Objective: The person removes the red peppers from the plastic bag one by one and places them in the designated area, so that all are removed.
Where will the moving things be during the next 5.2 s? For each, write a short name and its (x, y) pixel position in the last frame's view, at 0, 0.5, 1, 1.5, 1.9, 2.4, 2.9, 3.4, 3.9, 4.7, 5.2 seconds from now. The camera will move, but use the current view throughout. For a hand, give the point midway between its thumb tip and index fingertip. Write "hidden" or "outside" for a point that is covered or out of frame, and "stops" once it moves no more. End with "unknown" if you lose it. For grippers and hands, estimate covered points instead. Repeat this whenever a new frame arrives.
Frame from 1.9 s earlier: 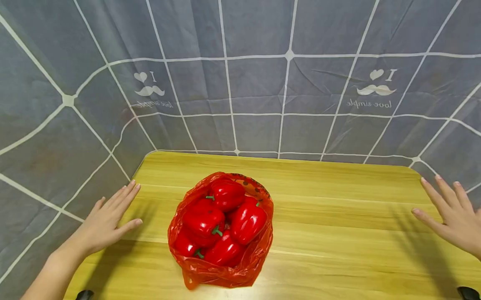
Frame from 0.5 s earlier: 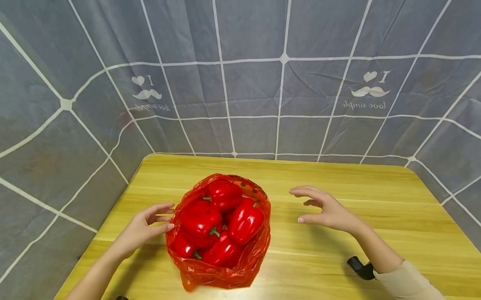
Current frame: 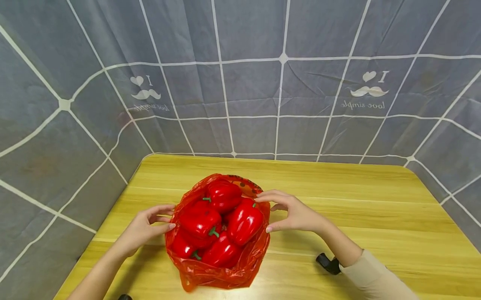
red bell pepper: (245, 223) (245, 223) (246, 223) (246, 223) (247, 221) (257, 211) (280, 194) (293, 186) (294, 181) (293, 172) (289, 170)
right hand: (259, 216) (248, 218) (246, 219) (245, 219) (247, 216) (258, 207) (282, 192) (295, 184) (297, 179) (295, 169) (290, 166)

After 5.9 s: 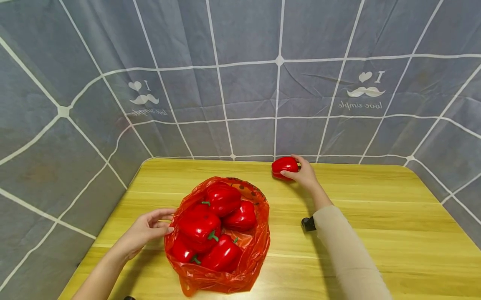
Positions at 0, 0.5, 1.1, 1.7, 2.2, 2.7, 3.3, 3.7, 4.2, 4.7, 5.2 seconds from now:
right hand: (285, 163) (285, 163) (289, 165) (288, 168) (270, 179) (250, 188) (232, 194) (227, 194) stops

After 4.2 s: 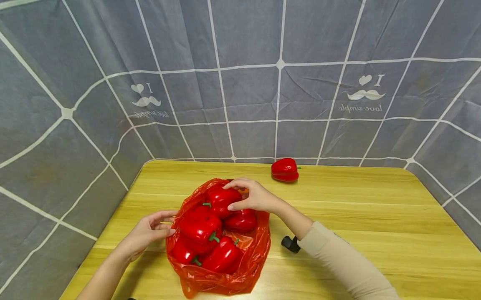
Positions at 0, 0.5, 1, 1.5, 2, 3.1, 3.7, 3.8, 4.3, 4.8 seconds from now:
red bell pepper: (224, 201) (224, 200) (224, 199) (230, 196) (241, 190) (274, 184) (295, 191) (297, 192) (309, 195) (318, 191)
right hand: (224, 199) (223, 198) (225, 196) (231, 191) (241, 187) (275, 182) (296, 189) (298, 189) (311, 192) (321, 188)

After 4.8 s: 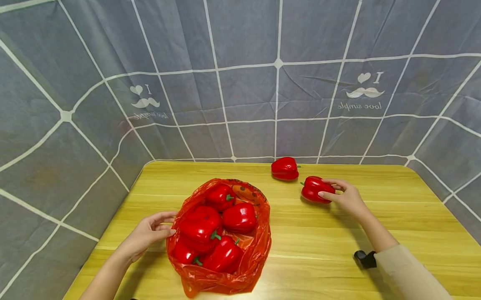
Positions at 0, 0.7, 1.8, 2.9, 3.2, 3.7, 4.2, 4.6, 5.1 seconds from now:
red bell pepper: (318, 190) (322, 180) (316, 167) stops
right hand: (320, 187) (324, 177) (318, 165) (320, 166) (323, 166) (316, 166) (293, 175) (270, 186) (235, 207)

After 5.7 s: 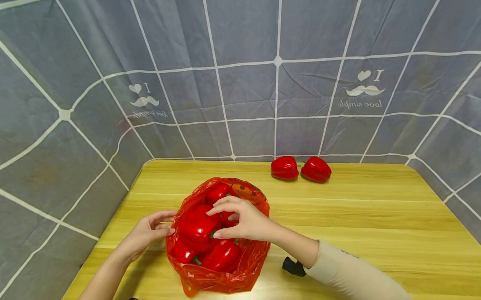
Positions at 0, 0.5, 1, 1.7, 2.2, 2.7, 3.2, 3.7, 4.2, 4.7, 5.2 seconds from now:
red bell pepper: (199, 223) (199, 223) (198, 224) (212, 220) (228, 211) (249, 197) (277, 187) (307, 183) (331, 181) (346, 179) (352, 181)
right hand: (208, 225) (198, 230) (196, 233) (214, 223) (229, 212) (251, 199) (281, 188) (312, 183) (336, 182) (351, 179) (354, 180)

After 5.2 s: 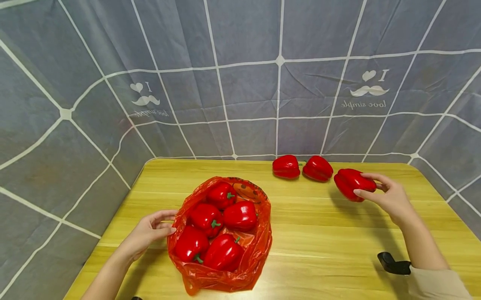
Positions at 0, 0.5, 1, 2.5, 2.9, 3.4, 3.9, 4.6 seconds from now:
red bell pepper: (354, 184) (354, 189) (351, 188) (346, 171) stops
right hand: (357, 183) (355, 186) (351, 184) (345, 170) (347, 168) (346, 167) (322, 173) (280, 189)

